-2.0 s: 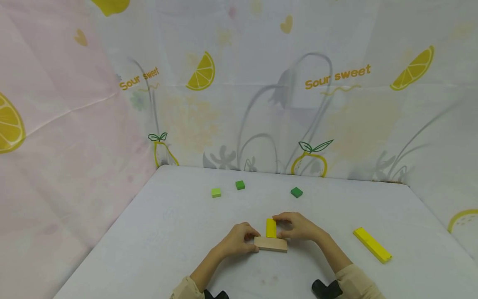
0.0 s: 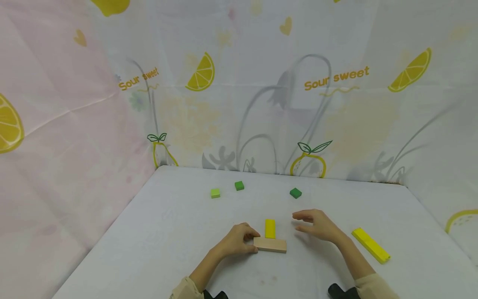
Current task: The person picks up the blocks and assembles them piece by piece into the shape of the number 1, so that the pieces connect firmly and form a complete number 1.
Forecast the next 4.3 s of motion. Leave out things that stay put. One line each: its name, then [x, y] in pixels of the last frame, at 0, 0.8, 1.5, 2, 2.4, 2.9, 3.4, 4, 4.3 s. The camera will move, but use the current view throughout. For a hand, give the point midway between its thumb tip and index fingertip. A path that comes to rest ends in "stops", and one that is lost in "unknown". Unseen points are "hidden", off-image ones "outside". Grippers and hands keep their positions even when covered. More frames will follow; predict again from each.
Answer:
right hand: [290, 223] [304, 221] [316, 221] [330, 224] [346, 227] [362, 234] [373, 240] [376, 247] [376, 250]

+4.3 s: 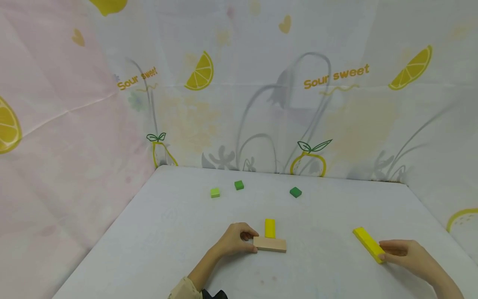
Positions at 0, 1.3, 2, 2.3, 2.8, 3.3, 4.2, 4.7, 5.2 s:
long yellow block: [369, 245] [369, 246] [368, 245] [368, 245] [366, 245] [365, 244] [360, 235] [346, 229] [335, 224]
right hand: [377, 249] [367, 240] [363, 246] [363, 245] [364, 245] [366, 246] [358, 236] [346, 230] [335, 224]

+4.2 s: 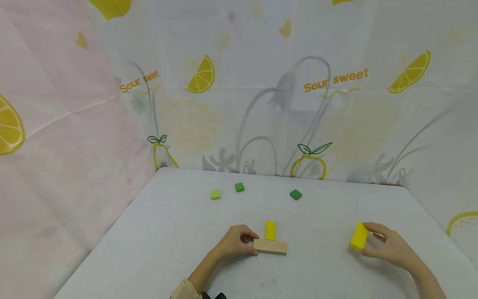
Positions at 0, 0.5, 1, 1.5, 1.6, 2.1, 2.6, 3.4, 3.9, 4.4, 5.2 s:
long yellow block: [359, 237] [347, 231] [336, 225] [329, 220] [327, 220] [320, 217] [313, 215] [301, 209] [295, 206] [287, 205] [277, 203]
right hand: [358, 239] [346, 232] [335, 227] [327, 223] [326, 222] [319, 218] [311, 215] [300, 210] [294, 207] [285, 206] [275, 203]

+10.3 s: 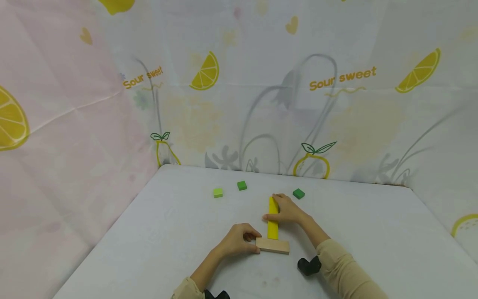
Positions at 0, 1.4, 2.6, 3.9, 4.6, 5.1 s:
right hand: [265, 207] [273, 209] [271, 209] [268, 208] [268, 205] [273, 200]

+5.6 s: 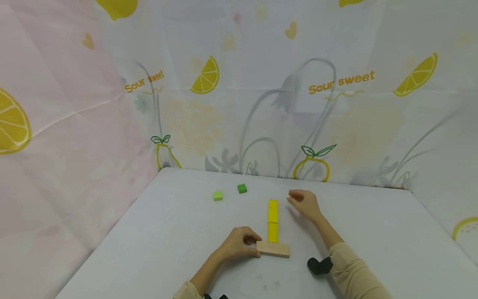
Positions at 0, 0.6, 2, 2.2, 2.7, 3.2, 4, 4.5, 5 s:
dark green cube: [299, 196] [299, 196] [298, 196] [298, 196] [295, 194] [290, 192] [282, 192] [277, 194] [276, 195]
right hand: [285, 196] [295, 194] [297, 197] [297, 198] [293, 195] [289, 192] [279, 193] [275, 195] [274, 196]

